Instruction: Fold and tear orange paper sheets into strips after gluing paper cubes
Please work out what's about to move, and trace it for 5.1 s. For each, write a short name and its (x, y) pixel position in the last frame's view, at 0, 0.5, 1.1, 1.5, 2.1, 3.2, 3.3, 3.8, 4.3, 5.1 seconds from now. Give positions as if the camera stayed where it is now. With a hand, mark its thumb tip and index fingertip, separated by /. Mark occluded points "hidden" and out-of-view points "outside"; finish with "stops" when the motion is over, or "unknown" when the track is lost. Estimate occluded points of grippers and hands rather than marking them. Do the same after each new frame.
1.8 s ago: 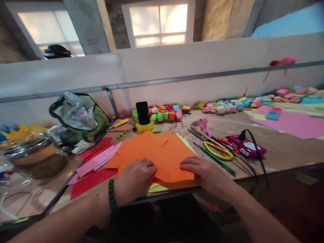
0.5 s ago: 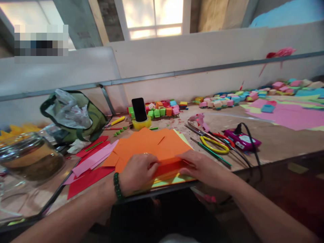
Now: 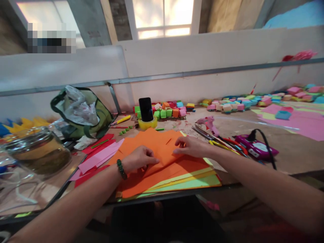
orange paper sheet: (162, 157) (160, 159) (159, 166) (174, 163) (174, 167) (176, 173) (176, 172) (177, 173) (175, 172) (174, 175)
left hand: (161, 160)/(152, 163) (161, 163)/(152, 164) (167, 149)/(158, 154) (173, 147)/(164, 153) (171, 155)/(171, 153) (173, 156)/(170, 161) (173, 157)/(170, 161) (173, 159)/(170, 163) (172, 160)/(169, 164) (172, 157)/(171, 160)
right hand: (173, 152)/(176, 147) (163, 154)/(171, 150) (180, 144)/(186, 141) (180, 141)/(183, 126) (180, 144)/(188, 125) (189, 137)/(197, 120) (188, 138)/(197, 120) (199, 131)/(207, 117) (205, 130)/(211, 114) (185, 142)/(191, 124)

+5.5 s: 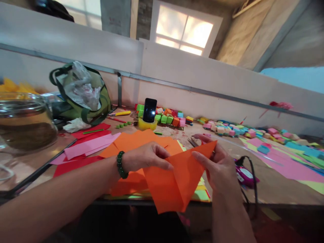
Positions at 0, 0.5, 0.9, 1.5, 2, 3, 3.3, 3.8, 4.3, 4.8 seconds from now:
orange paper sheet: (175, 175) (174, 177) (172, 179) (174, 180) (171, 181) (165, 167) (160, 162) (160, 161) (157, 154) (153, 168)
left hand: (177, 169)/(173, 171) (176, 165)/(166, 171) (175, 163)/(159, 167) (173, 166)/(164, 172) (174, 162)/(163, 169) (168, 149)/(160, 154) (163, 142)/(159, 144) (162, 142)/(159, 144) (155, 131)/(152, 133) (158, 157)/(152, 157)
right hand: (194, 151)/(200, 136) (202, 148)/(209, 134) (213, 148)/(220, 133) (222, 149)/(230, 133) (198, 150)/(202, 134) (178, 166)/(180, 151) (177, 169)/(178, 154) (174, 175)/(177, 158) (173, 174)/(176, 158) (184, 164)/(174, 160)

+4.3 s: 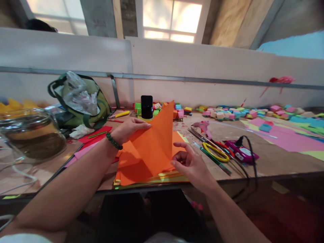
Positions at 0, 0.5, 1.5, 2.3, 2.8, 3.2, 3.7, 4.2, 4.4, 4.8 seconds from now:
orange paper sheet: (156, 145) (156, 160) (160, 157) (159, 160) (159, 161) (158, 160) (158, 161) stops
left hand: (152, 125)/(150, 128) (159, 148)/(154, 149) (172, 170)/(170, 157) (159, 171)/(158, 152) (160, 172)/(160, 155) (158, 169)/(159, 154) (156, 166)/(159, 154) (156, 164)/(159, 152) stops
right hand: (173, 161)/(174, 147) (184, 152)/(175, 150) (186, 153)/(174, 149) (185, 149)/(172, 146) (185, 151)/(172, 145) stops

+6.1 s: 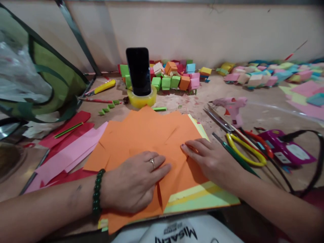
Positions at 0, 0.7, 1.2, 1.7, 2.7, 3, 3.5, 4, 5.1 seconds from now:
orange paper sheet: (162, 177) (166, 171) (165, 163) (159, 165) (155, 166) (155, 165) (153, 177) (167, 187) (157, 159)
left hand: (155, 185)/(171, 167) (174, 187)/(178, 178) (172, 198)/(181, 178) (169, 218)/(177, 192) (156, 230)/(169, 201) (161, 229)/(169, 200) (147, 215)/(132, 179) (143, 201)/(161, 188) (145, 167)/(133, 176)
right hand: (197, 156)/(181, 148) (186, 160)/(183, 151) (191, 147)/(192, 138) (192, 140)/(192, 136) (194, 139)/(196, 135) (188, 131)/(191, 130) (178, 157)/(188, 146) (203, 164)/(186, 162) (181, 163)/(185, 159)

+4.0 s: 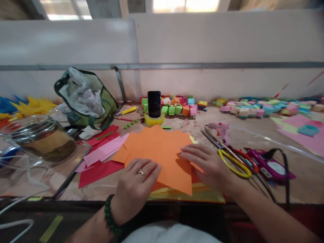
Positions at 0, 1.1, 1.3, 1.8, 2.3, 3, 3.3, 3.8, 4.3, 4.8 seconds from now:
orange paper sheet: (167, 170) (162, 160) (162, 159) (164, 159) (165, 161) stops
left hand: (152, 174)/(163, 169) (153, 163)/(144, 169) (153, 162)/(144, 169) (157, 163)/(146, 166) (156, 163)/(145, 167) (157, 160)/(146, 166) (156, 162)/(144, 167) (156, 163)/(145, 169) (155, 165)/(146, 167) (154, 165)/(145, 166)
right hand: (192, 161)/(179, 155) (179, 164)/(183, 164) (180, 163)/(183, 153) (182, 164)/(184, 150) (184, 168)/(188, 152) (185, 166)/(188, 151) (184, 166)/(186, 151) (184, 167)/(186, 152) (184, 167)/(185, 152) (186, 168)/(188, 151)

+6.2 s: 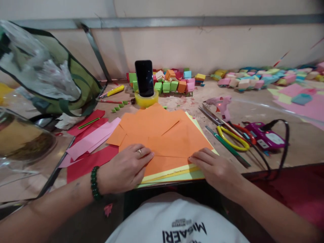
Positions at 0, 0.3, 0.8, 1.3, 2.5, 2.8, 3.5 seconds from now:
orange paper sheet: (163, 144) (164, 144) (165, 144) (163, 145) (175, 153) (177, 156) (176, 155)
green utility knife: (228, 147) (228, 147) (228, 147) (228, 147) (231, 149) (234, 157) (229, 182)
left hand: (147, 167)/(155, 156) (157, 184)/(155, 157) (162, 189)/(154, 157) (166, 186)/(159, 156) (179, 158)/(176, 151) (179, 155)/(177, 155) (190, 172)/(199, 158)
right hand: (203, 161)/(190, 162) (183, 163)/(169, 157) (208, 161)/(195, 164) (186, 164)/(179, 165) (251, 159)/(248, 161) (257, 175)/(247, 158) (236, 185)/(230, 183)

